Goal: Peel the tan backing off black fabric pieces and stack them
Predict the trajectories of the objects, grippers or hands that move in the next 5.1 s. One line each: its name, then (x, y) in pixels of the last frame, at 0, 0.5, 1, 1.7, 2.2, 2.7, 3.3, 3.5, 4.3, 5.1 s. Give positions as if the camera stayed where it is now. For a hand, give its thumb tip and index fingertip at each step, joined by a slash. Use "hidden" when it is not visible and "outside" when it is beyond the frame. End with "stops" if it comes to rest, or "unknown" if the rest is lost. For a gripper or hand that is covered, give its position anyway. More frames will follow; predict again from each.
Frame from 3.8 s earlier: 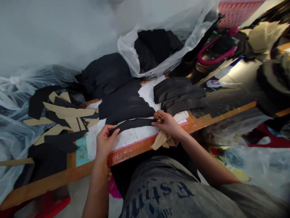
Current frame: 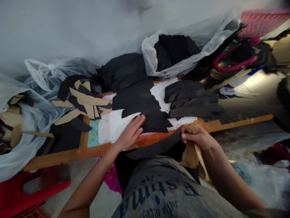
bunch of tan backing paper: (191, 151) (169, 159) (196, 137) (174, 147) (169, 146) (167, 148) (169, 149) (170, 149) (168, 148) (177, 152)
curved black fabric strip: (156, 147) (153, 138) (148, 142) (145, 128) (144, 125) (143, 126) (143, 127) (144, 128) (143, 126) (145, 127)
fanned bunch of black fabric pieces: (153, 121) (147, 119) stops
left hand: (140, 127)/(144, 116) (153, 148)/(162, 141) (119, 146)/(120, 144) (127, 134)/(126, 131) (128, 130)/(127, 128) (128, 131)/(126, 129) (127, 135)/(126, 134) (128, 138)/(126, 136) (127, 132)/(125, 130) (128, 133)/(114, 123)
right hand: (181, 135)/(184, 134) (156, 144)/(160, 142) (197, 111)/(199, 121) (163, 131)/(161, 126) (161, 127)/(158, 117) (160, 128)/(157, 118) (161, 128)/(158, 116) (162, 128)/(158, 116) (161, 128)/(155, 118) (163, 130)/(166, 119)

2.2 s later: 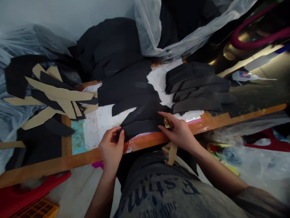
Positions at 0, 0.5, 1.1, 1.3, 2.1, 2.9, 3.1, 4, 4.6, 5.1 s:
bunch of tan backing paper: (171, 148) (169, 149) (172, 151) (173, 152) (170, 149) (180, 152) (181, 152) (165, 155) stops
curved black fabric strip: (141, 127) (141, 127) (141, 129) (141, 131) (140, 127) (143, 127) (143, 127) (138, 131) (139, 129) (138, 132)
left hand: (122, 131)/(120, 128) (121, 131)/(119, 129) (121, 138)/(119, 136) (122, 141)/(119, 139) (120, 133)/(118, 130) (122, 134)/(103, 123) (124, 134)/(114, 127) (121, 139)/(120, 143) (120, 137)/(120, 139) (121, 140)/(122, 146)
right hand: (161, 125)/(158, 113) (160, 125)/(157, 113) (161, 126)/(158, 111) (163, 127)/(158, 111) (161, 126)/(154, 113) (163, 128)/(167, 114) (166, 127)/(169, 114) (149, 134)/(140, 124) (151, 133)/(142, 122) (148, 135)/(140, 122)

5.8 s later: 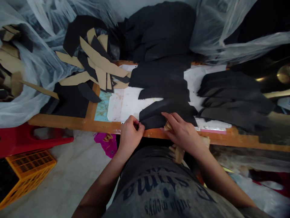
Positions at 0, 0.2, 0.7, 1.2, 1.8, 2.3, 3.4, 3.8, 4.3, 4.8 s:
bunch of tan backing paper: (179, 153) (179, 153) (186, 152) (195, 152) (200, 158) (241, 151) (194, 165) (194, 168) (243, 146) (185, 155)
curved black fabric strip: (159, 121) (159, 120) (162, 121) (165, 121) (166, 124) (229, 114) (231, 117) stops
curved black fabric strip: (88, 93) (88, 93) (88, 93) (88, 93) (88, 93) (86, 92) (156, 139) (179, 146) (170, 140) (159, 136)
left hand: (140, 124)/(138, 125) (140, 124)/(138, 125) (140, 124)/(138, 123) (147, 130)/(143, 115) (148, 127)/(141, 127) (93, 102)/(93, 96) (170, 145)/(192, 143) (161, 144)/(173, 145) (143, 135)/(153, 134) (143, 135)/(152, 131)
right hand: (165, 128)/(162, 114) (165, 127)/(162, 113) (175, 126)/(175, 113) (191, 124)/(190, 118) (190, 128)/(189, 121) (263, 126)/(272, 119) (183, 143)/(182, 143) (191, 135)/(185, 138) (255, 125)/(263, 125) (172, 150)/(172, 146)

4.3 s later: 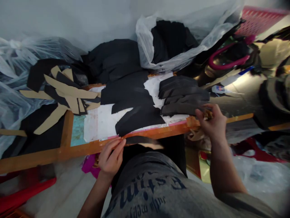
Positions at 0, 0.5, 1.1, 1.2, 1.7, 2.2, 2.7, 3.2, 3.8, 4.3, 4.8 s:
bunch of tan backing paper: (198, 128) (156, 150) (150, 159) (149, 158) (152, 156) (148, 154) (150, 159) (148, 156) (148, 154) (152, 157) (172, 151)
curved black fabric strip: (141, 141) (131, 140) (130, 147) (130, 147) (128, 150) (130, 151) (130, 152) (128, 154) (129, 155) (126, 149) (134, 151)
left hand: (121, 145)/(126, 140) (121, 145)/(124, 138) (122, 151)/(124, 147) (122, 152)/(126, 149) (120, 155)/(123, 155) (123, 155)/(127, 155) (121, 159)/(125, 158) (118, 159)/(121, 160) (120, 163)/(124, 163) (113, 159)/(115, 160) (111, 156)/(110, 157)
right hand: (198, 111)/(203, 109) (145, 150)/(146, 146) (138, 145)/(139, 148) (139, 144)/(139, 148) (146, 133)/(148, 139) (143, 153)/(139, 152) (146, 147)/(145, 148) (140, 156)/(138, 154) (141, 155)/(140, 156) (149, 132)/(150, 134) (169, 123)/(169, 124)

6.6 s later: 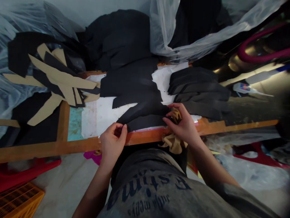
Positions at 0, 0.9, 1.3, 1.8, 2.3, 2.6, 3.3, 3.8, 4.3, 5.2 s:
bunch of tan backing paper: (174, 138) (175, 141) (170, 143) (172, 144) (171, 145) (171, 147) (213, 141) (164, 153) (131, 145) (151, 164)
curved black fabric strip: (145, 122) (147, 120) (145, 120) (140, 122) (139, 121) (143, 120) (192, 100) (197, 104) stops
curved black fabric strip: hidden hidden hidden hidden hidden hidden (79, 93) (89, 103) (103, 107) (138, 129)
left hand: (126, 126)/(124, 129) (130, 124)/(123, 125) (130, 124)/(122, 125) (119, 125)/(120, 126) (88, 127)/(82, 122) (138, 134)/(137, 120) (80, 98)/(70, 94) (85, 126)/(80, 120) (114, 132)/(111, 123) (132, 140)/(141, 138)
right hand: (165, 118)/(168, 107) (167, 119)/(169, 114) (164, 121)/(161, 116) (162, 121)/(160, 112) (162, 121)/(158, 113) (159, 124)/(152, 111) (212, 104)/(219, 97) (146, 130)/(142, 123) (114, 128)/(116, 128) (136, 152)/(144, 146)

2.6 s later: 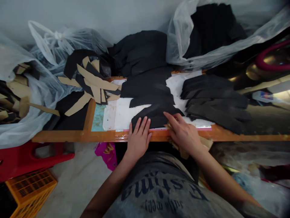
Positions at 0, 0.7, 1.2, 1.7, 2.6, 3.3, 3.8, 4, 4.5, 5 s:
bunch of tan backing paper: (182, 148) (229, 147) (175, 151) (144, 141) (164, 153) (203, 148) (192, 141) (189, 136) (182, 133) (180, 135)
curved black fabric strip: (155, 121) (205, 105) (210, 108) stops
curved black fabric strip: hidden (103, 94) (110, 102) (124, 104) (154, 123) (114, 147) (160, 126) (158, 118) stops
left hand: (150, 133)/(150, 119) (104, 98)/(96, 93) (106, 120)/(102, 115) (130, 127)/(129, 117) (147, 133)/(156, 130) (111, 123)/(110, 118) (151, 134)/(146, 116) (141, 125)/(139, 123) (141, 123)/(139, 121) (143, 123)/(141, 121)
right hand: (171, 126)/(165, 113) (226, 109)/(235, 103) (159, 128)/(156, 122) (130, 124)/(132, 124) (153, 140)/(158, 139) (193, 120)/(194, 118) (184, 120)/(185, 121) (182, 113)/(187, 116) (179, 113)/(182, 117) (178, 114)/(182, 118)

